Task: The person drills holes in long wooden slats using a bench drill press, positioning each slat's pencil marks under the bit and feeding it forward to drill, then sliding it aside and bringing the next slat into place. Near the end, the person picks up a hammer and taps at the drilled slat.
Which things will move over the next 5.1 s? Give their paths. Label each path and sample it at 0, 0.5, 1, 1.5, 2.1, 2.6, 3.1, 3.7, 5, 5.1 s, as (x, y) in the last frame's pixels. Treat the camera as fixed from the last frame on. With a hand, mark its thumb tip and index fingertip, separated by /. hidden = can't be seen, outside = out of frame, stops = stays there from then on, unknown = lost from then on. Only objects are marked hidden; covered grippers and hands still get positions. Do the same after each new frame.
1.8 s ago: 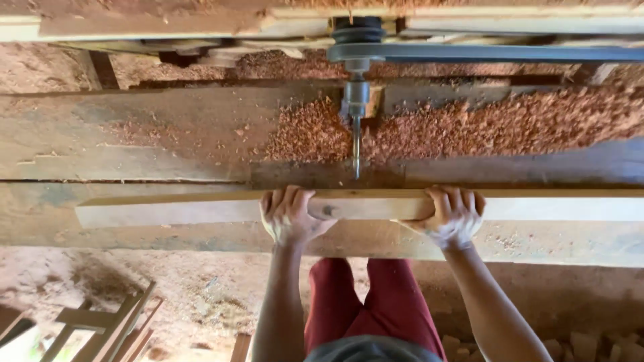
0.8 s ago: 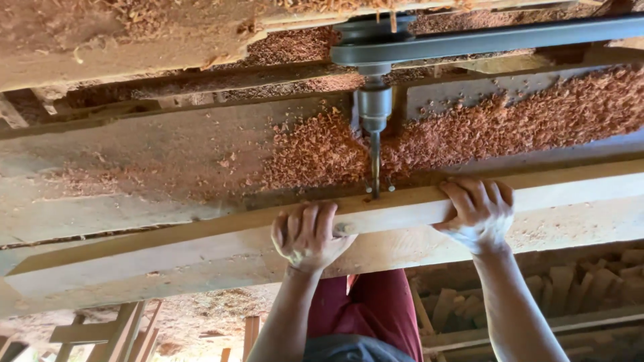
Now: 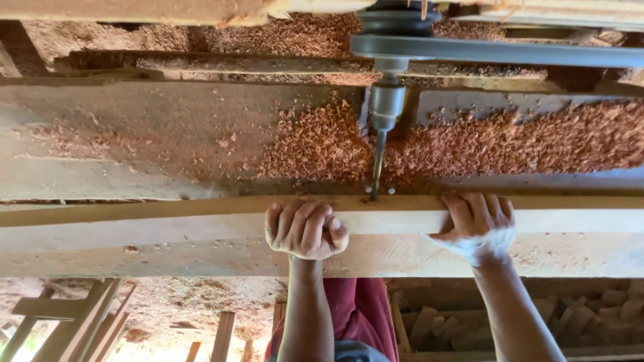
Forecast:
left hand: (328, 215)/(327, 207) (328, 217)/(327, 207) (329, 216)/(327, 206) (329, 217)/(327, 203) (331, 215)/(328, 199) (330, 209)/(328, 194) (334, 197)/(321, 208) (326, 200)/(316, 213) stops
right hand: (415, 220)/(449, 200) (415, 220)/(449, 199) (414, 220)/(447, 199) (415, 222)/(449, 200) (408, 229)/(451, 201) (413, 224)/(458, 199) (411, 227)/(458, 200) (402, 225)/(444, 198) (402, 218)/(440, 193) (403, 217)/(440, 192)

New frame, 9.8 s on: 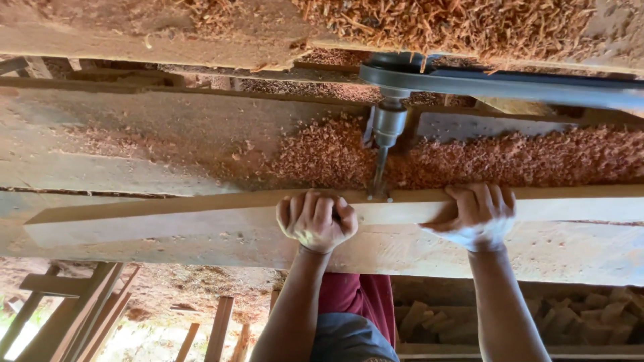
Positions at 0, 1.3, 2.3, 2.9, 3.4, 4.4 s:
long pale wooden slat: (365, 209) (367, 211) (358, 212) (362, 211) (370, 212) (397, 202)
left hand: (336, 195)/(332, 207) (344, 195)/(333, 206) (334, 198)/(322, 211) (336, 204)/(328, 214) (344, 194)/(334, 208) (367, 195)/(359, 205)
right hand: (415, 218)/(454, 196) (413, 219)/(447, 200) (418, 213)/(457, 196) (425, 209)/(470, 193) (429, 218)/(468, 201) (330, 200)/(353, 166)

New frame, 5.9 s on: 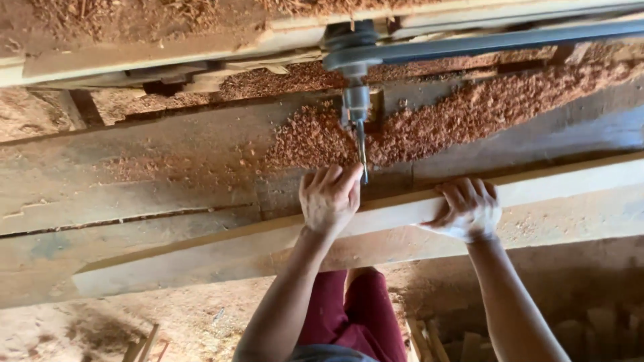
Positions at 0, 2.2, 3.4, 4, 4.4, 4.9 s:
long pale wooden slat: (357, 220) (291, 250) (355, 238) (353, 231) (353, 225) (356, 230)
metal claw hammer: hidden (224, 355) (448, 256) (412, 243) (450, 248) (570, 49)
right hand: (409, 213)/(442, 188) (294, 334)/(304, 312) (445, 252)/(446, 240) (422, 259)/(426, 245) (423, 242)/(425, 234) (558, 103)/(581, 94)

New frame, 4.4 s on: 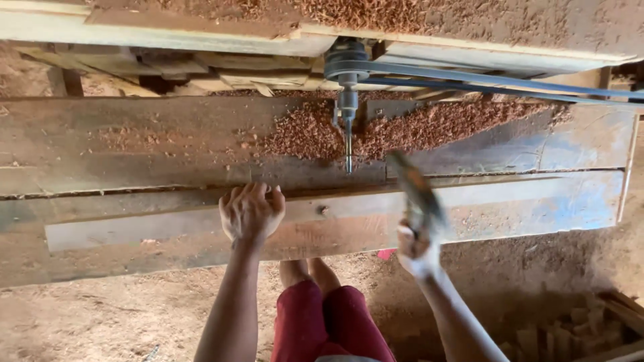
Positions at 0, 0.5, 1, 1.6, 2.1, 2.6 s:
long pale wooden slat: (338, 206) (342, 209) (336, 210) (331, 229) (333, 233) (330, 214)
metal claw hammer: (420, 206) (480, 73) (506, 48) hidden hidden hidden
left hand: (274, 189)/(265, 197) (276, 189)/(267, 197) (278, 193)/(265, 197) (324, 235)/(318, 206) (330, 234)/(321, 212) (296, 213)/(300, 192)
right hand: (396, 213)/(396, 210) (477, 108)/(488, 105) (423, 163)/(431, 144) (383, 218)/(397, 201) (382, 218)/(397, 203) (376, 203)/(397, 188)

